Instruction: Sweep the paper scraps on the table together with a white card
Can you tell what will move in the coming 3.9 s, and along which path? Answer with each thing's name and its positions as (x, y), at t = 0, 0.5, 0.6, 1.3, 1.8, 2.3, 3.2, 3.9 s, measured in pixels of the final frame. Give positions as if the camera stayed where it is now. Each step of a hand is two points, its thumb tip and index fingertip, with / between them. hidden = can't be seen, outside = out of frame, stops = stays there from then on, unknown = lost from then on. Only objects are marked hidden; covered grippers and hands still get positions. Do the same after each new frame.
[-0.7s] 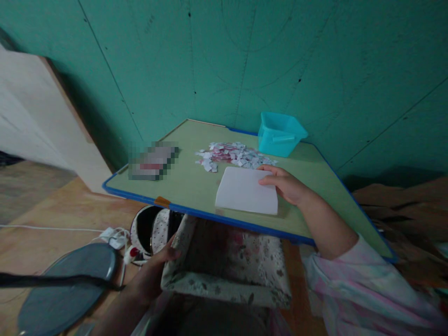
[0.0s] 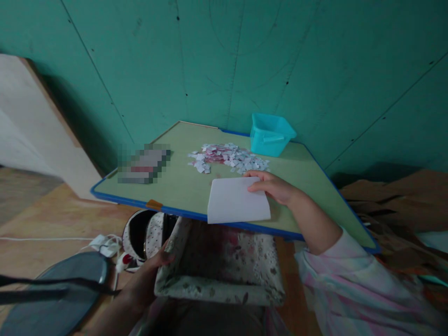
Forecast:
white card: (238, 200) (236, 192) (237, 193) (233, 195) (233, 198) (233, 197) (236, 172) (236, 186)
right hand: (248, 190)/(243, 181) (248, 185)/(246, 177) (248, 186)/(246, 177) (245, 189)/(242, 181) (248, 193)/(243, 183) (248, 192)/(243, 182) (248, 167)/(248, 162) (248, 180)/(246, 172)

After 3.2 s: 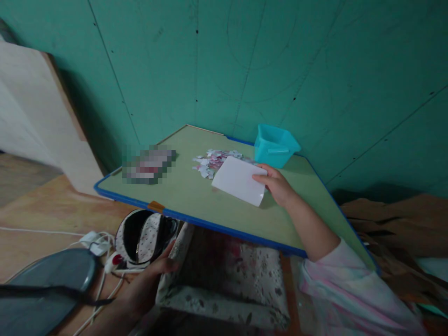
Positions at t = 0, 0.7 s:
white card: (239, 180) (238, 194)
right hand: (252, 177)/(253, 172) (251, 190)/(249, 182)

